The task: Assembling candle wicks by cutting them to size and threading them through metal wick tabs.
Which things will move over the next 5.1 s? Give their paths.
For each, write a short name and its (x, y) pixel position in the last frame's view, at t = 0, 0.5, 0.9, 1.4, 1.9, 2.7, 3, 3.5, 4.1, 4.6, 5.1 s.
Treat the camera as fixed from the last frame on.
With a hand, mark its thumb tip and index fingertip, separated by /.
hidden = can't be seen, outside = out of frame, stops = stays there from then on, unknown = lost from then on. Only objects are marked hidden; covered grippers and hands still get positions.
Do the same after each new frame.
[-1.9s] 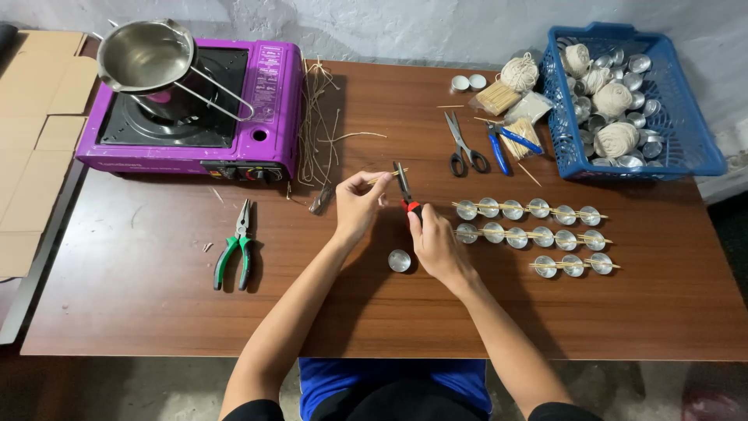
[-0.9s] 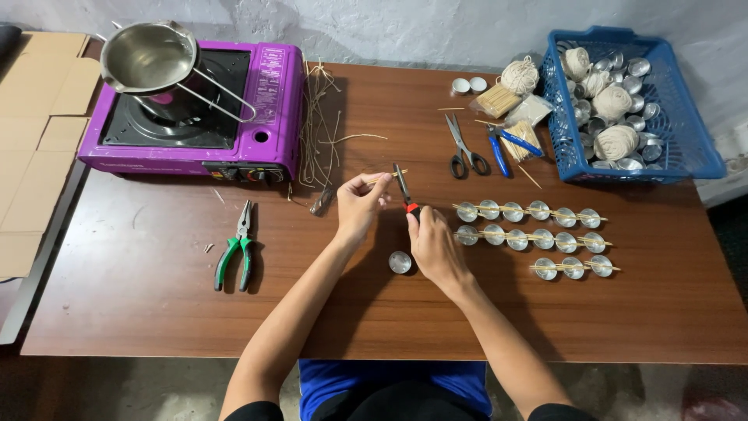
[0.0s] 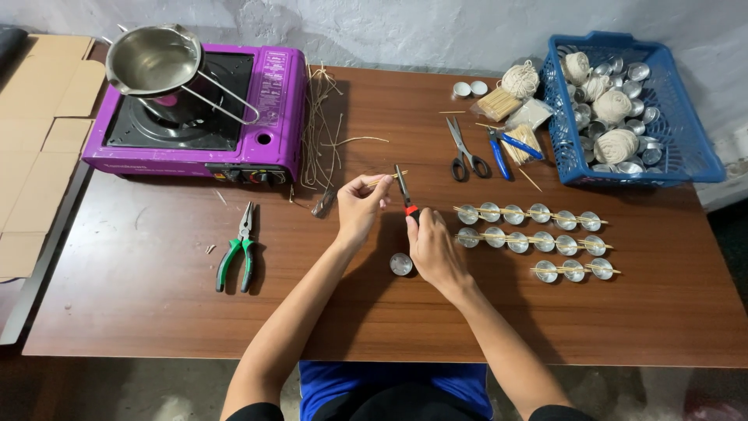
red-handled needle-nose pliers: (410, 207) (411, 208) (411, 207) (413, 207) (413, 206) (416, 204) (415, 205) (415, 206) (439, 183) (424, 138) (417, 135)
wooden toothpick wick holder: (394, 175) (395, 175) (395, 176) (399, 180) (400, 180) (401, 180) (400, 180) (399, 181) (386, 178) (385, 201) (384, 200)
left hand: (392, 178)/(388, 174) (391, 178)/(387, 174) (393, 180)/(389, 176) (396, 183)/(392, 180) (397, 183)/(393, 180) (397, 184)/(394, 181) (397, 182)/(393, 181) (398, 182)/(395, 181) (386, 179)/(384, 178) (388, 202)/(386, 198) (386, 203)/(380, 199)
right hand: (408, 220)/(419, 227) (406, 218)/(419, 227) (405, 220)/(419, 228) (407, 218)/(421, 226) (404, 214)/(415, 220) (408, 217)/(422, 220) (406, 216)/(421, 222) (409, 217)/(422, 222) (440, 191)/(439, 204) (421, 150)/(435, 145) (415, 156)/(418, 145)

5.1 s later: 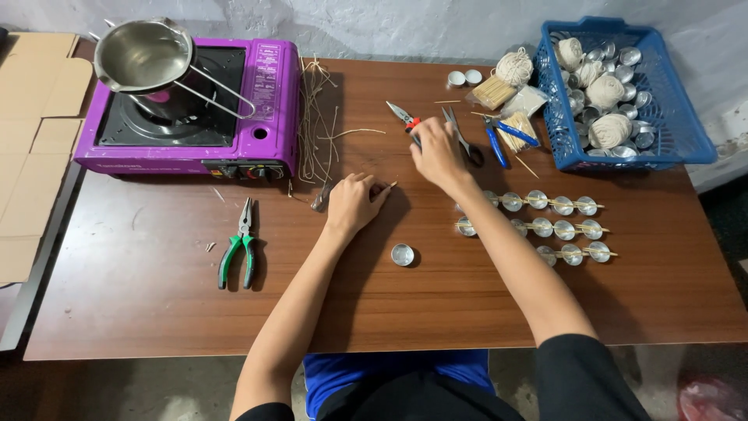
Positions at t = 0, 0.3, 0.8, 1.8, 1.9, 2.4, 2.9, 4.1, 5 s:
black-handled scissors: (460, 139) (460, 139) (460, 139) (460, 131) (450, 140) (405, 172) (402, 179) (401, 187) (420, 180)
wooden toothpick wick holder: (385, 191) (386, 191) (401, 205) stops
long waxed wick string: (353, 130) (353, 130) (353, 130) (373, 119) (377, 121) (387, 145) (387, 152) (388, 164) (366, 134)
left hand: (385, 194)/(379, 190) (383, 199)/(374, 191) (374, 186)/(368, 178) (384, 118)/(384, 115) (390, 123)/(390, 117) (395, 150)/(392, 148) (394, 158)/(391, 155) (392, 168)/(390, 162) (380, 137)/(374, 133)
right hand: (413, 146)/(415, 135) (397, 193)/(396, 188) (415, 207)/(415, 203) (452, 153)/(465, 136) (443, 163)/(443, 155) (394, 185)/(400, 192) (390, 190)/(392, 196) (383, 191)/(391, 206) (406, 192)/(410, 199)

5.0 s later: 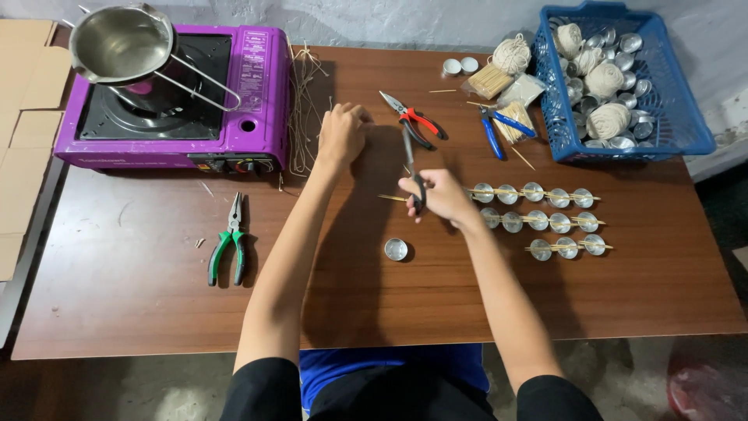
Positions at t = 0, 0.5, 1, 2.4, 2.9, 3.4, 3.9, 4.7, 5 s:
black-handled scissors: (413, 171) (470, 122) (460, 126) stops
wooden toothpick wick holder: (395, 198) (395, 198) (395, 198) (397, 195) (403, 180) stops
short wick piece: (405, 163) (408, 167) (408, 167) hidden (388, 170) (391, 172) (393, 176) stops
left hand: (372, 126)/(367, 122) (373, 148)/(371, 141) (375, 172)/(367, 165) (372, 164)/(374, 154) (386, 172)/(387, 165) (389, 176)/(386, 165) (391, 178)/(383, 165) (394, 182)/(388, 162) (394, 180)/(395, 170)
right hand: (399, 183)/(403, 190) (466, 143)/(475, 136) (468, 146)/(468, 141) (404, 200)/(405, 195) (408, 187)/(407, 182) (409, 187)/(407, 183) (408, 187)/(406, 182) (406, 186)/(402, 179) (404, 187)/(403, 176)

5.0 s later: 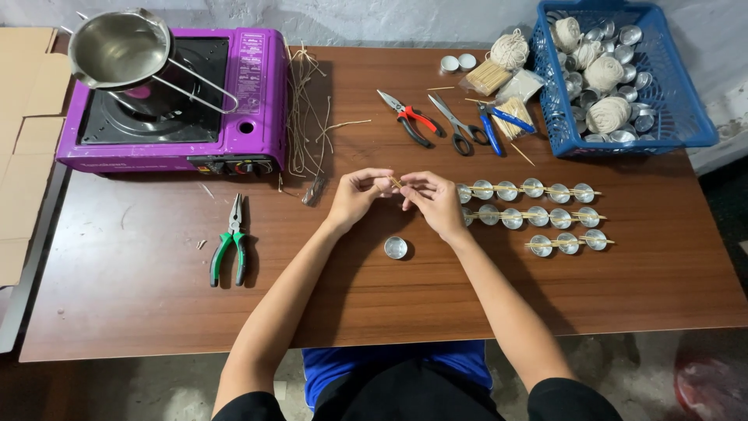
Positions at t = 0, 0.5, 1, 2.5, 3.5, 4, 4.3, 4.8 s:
left hand: (391, 180)/(393, 170) (396, 181)/(397, 178) (400, 185)/(400, 180) (400, 180)/(399, 177) (403, 189)/(399, 189) stops
right hand: (401, 187)/(401, 176) (399, 187)/(398, 182) (399, 186)/(398, 180) (400, 187)/(398, 184) (403, 189)/(397, 191) (401, 189)/(395, 188) (405, 186)/(401, 185) (395, 197)/(397, 179)

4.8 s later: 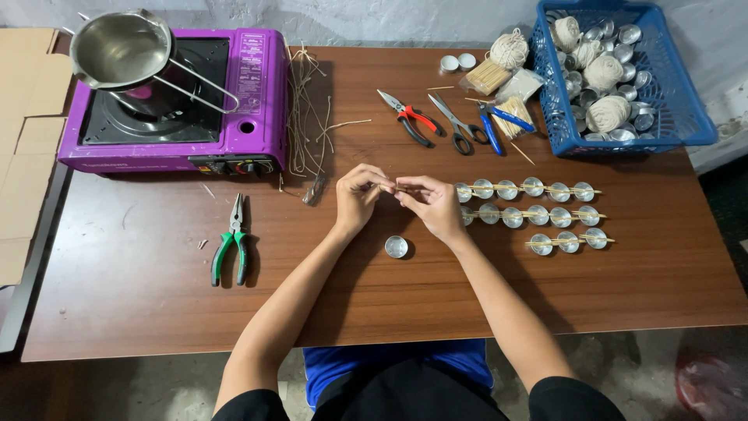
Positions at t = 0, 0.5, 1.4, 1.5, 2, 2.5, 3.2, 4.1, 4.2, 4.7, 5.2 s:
wooden toothpick wick holder: (396, 186) (397, 189) (398, 192) (399, 191) (395, 186) (400, 186) (400, 220) (398, 246) stops
short wick piece: hidden hidden hidden hidden (392, 183) (397, 182) (397, 219) (397, 245) stops
left hand: (396, 181)/(394, 186) (399, 186)/(397, 190) (393, 185)/(398, 194) (392, 184)/(398, 193) (389, 179)/(389, 183) (394, 184)/(392, 180) (381, 225)/(382, 217) (384, 252)/(385, 244) stops
right hand: (395, 195)/(396, 178) (399, 193)/(395, 189) (398, 189)/(395, 197) (398, 189)/(396, 195) (402, 191)/(402, 184) (408, 187)/(410, 183) (412, 223)/(409, 223) (413, 246)/(410, 246) stops

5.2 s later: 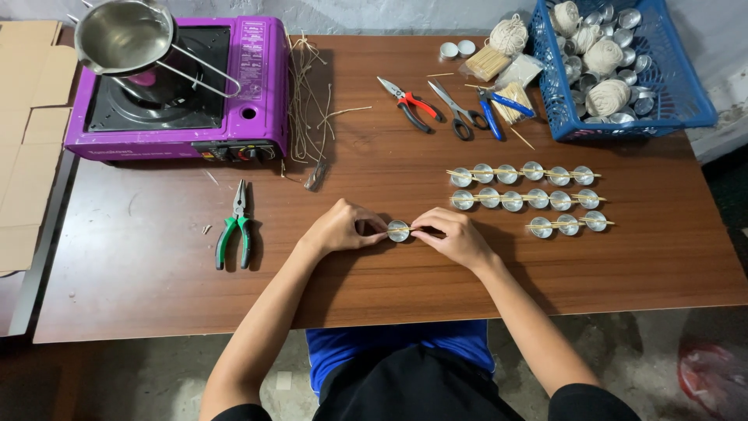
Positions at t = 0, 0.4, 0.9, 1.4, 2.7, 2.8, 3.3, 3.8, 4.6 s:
wooden toothpick wick holder: (399, 230) (400, 229) (399, 229) (463, 226) (519, 224) stops
aluminium tealight cup: (397, 232) (397, 232) (398, 230) (463, 228) (516, 224) stops
right hand: (413, 232)/(411, 228) (409, 238)/(412, 218) (405, 245)/(404, 217) (464, 241)/(466, 218) (521, 242)/(530, 217) (521, 241)/(530, 217) (523, 240)/(532, 214) (515, 237)/(522, 215) (515, 238)/(524, 216)

